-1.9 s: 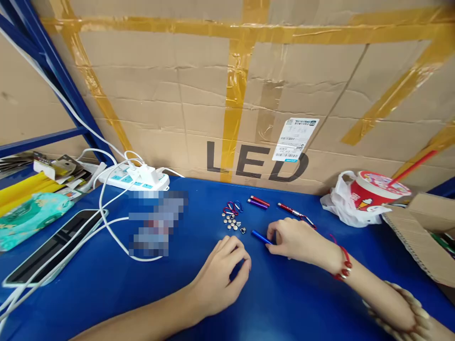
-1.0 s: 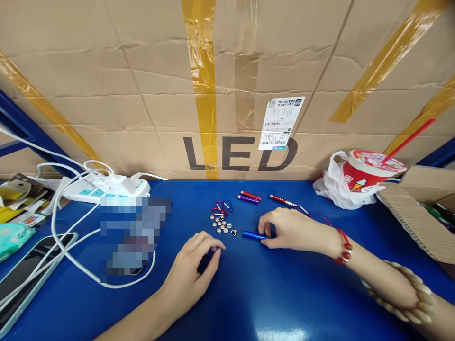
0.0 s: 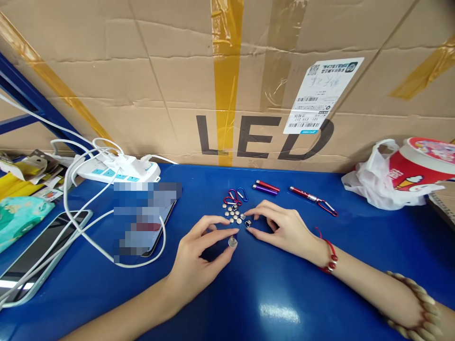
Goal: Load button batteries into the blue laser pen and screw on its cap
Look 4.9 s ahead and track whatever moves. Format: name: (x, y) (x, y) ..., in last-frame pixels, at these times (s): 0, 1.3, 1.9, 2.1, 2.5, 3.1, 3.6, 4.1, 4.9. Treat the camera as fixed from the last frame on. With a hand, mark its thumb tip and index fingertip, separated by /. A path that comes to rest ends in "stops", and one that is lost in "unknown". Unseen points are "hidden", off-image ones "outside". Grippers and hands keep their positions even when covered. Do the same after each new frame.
blue laser pen: hidden (221, 253) (228, 246) (228, 241) (224, 238) (226, 238) (229, 240) (230, 241) (233, 250)
silver button battery: hidden (245, 227) (241, 245) hidden hidden hidden hidden hidden hidden
silver button battery: hidden hidden hidden hidden hidden (240, 232) (242, 235) (244, 236) (244, 248)
left hand: (231, 240)/(241, 233) (235, 246)/(236, 250) (237, 247)/(241, 243) (233, 243)/(237, 240) (229, 238)/(234, 239) (231, 240)/(235, 239) (233, 242)/(237, 241) (234, 243)/(239, 241) (241, 255)/(246, 252)
right hand: (250, 227)/(245, 216) (251, 231)/(245, 228) (251, 250)/(244, 248) (253, 236)/(246, 232) (246, 234)/(236, 215) (246, 235)/(239, 232) (246, 237)/(242, 234) (246, 238)/(242, 238) (250, 251)/(248, 252)

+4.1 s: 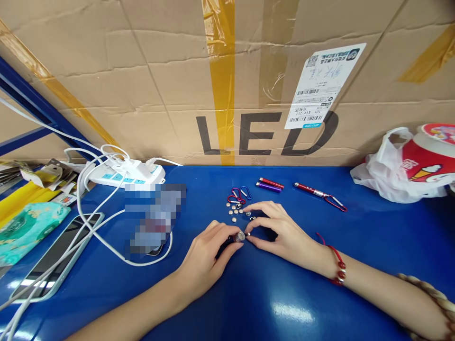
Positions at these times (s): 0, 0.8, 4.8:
small silver pen cap: (252, 218) (252, 218) (239, 214)
silver button battery: (247, 234) (247, 245) hidden
left hand: (238, 241)/(242, 239) (245, 252)/(249, 250) unknown
right hand: (250, 236)/(246, 236) (253, 248)/(251, 250) (243, 224)/(244, 220)

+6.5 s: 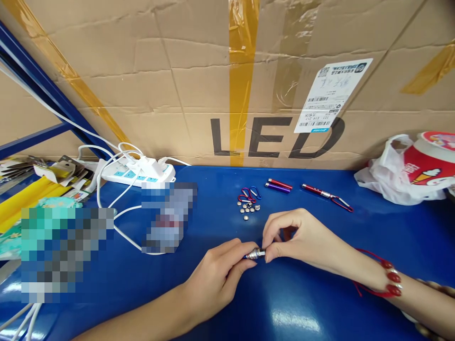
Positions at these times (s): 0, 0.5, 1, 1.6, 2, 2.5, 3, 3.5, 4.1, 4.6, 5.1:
blue laser pen: (248, 256) (251, 260) (242, 243) (246, 257) (248, 261) (247, 252) (248, 262) (244, 253) (246, 260) (253, 265) (244, 253)
small silver pen cap: (261, 253) (259, 258) (254, 239) (261, 255) (258, 259) (257, 252) (259, 262) (256, 249) (262, 259) (259, 263) (254, 250)
left hand: (250, 257)/(261, 257) (249, 262)/(263, 251) (242, 245)/(258, 241) (250, 259)/(260, 260) (248, 263)/(255, 268) (247, 256)/(258, 250) (248, 260)/(253, 268) (245, 254)/(258, 245) (250, 261)/(257, 263) (246, 263)/(256, 269) (246, 256)/(260, 249)
right hand: (258, 256)/(262, 252) (254, 261)/(262, 264) (256, 241)/(260, 240) (270, 247)/(266, 257) (257, 254)/(260, 259) (257, 250)/(261, 254) (257, 259)/(262, 262) (255, 255)/(260, 259) (268, 254)/(266, 261) (256, 261)/(259, 264) (254, 252)/(257, 255)

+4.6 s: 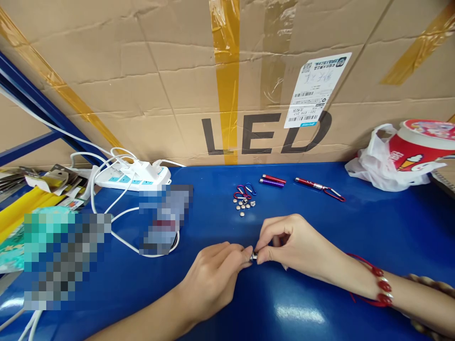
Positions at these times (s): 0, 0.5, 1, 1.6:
blue laser pen: (248, 259) (239, 248) (238, 240) (226, 240)
small silver pen cap: (254, 257) (249, 245) (248, 237) (236, 233)
left hand: (242, 258)/(251, 263) (242, 251)/(255, 243) (241, 243)/(250, 235) (233, 240)/(242, 231)
right hand: (251, 254)/(254, 258) (249, 246)/(253, 250) (247, 241)/(251, 238) (282, 205)/(286, 210)

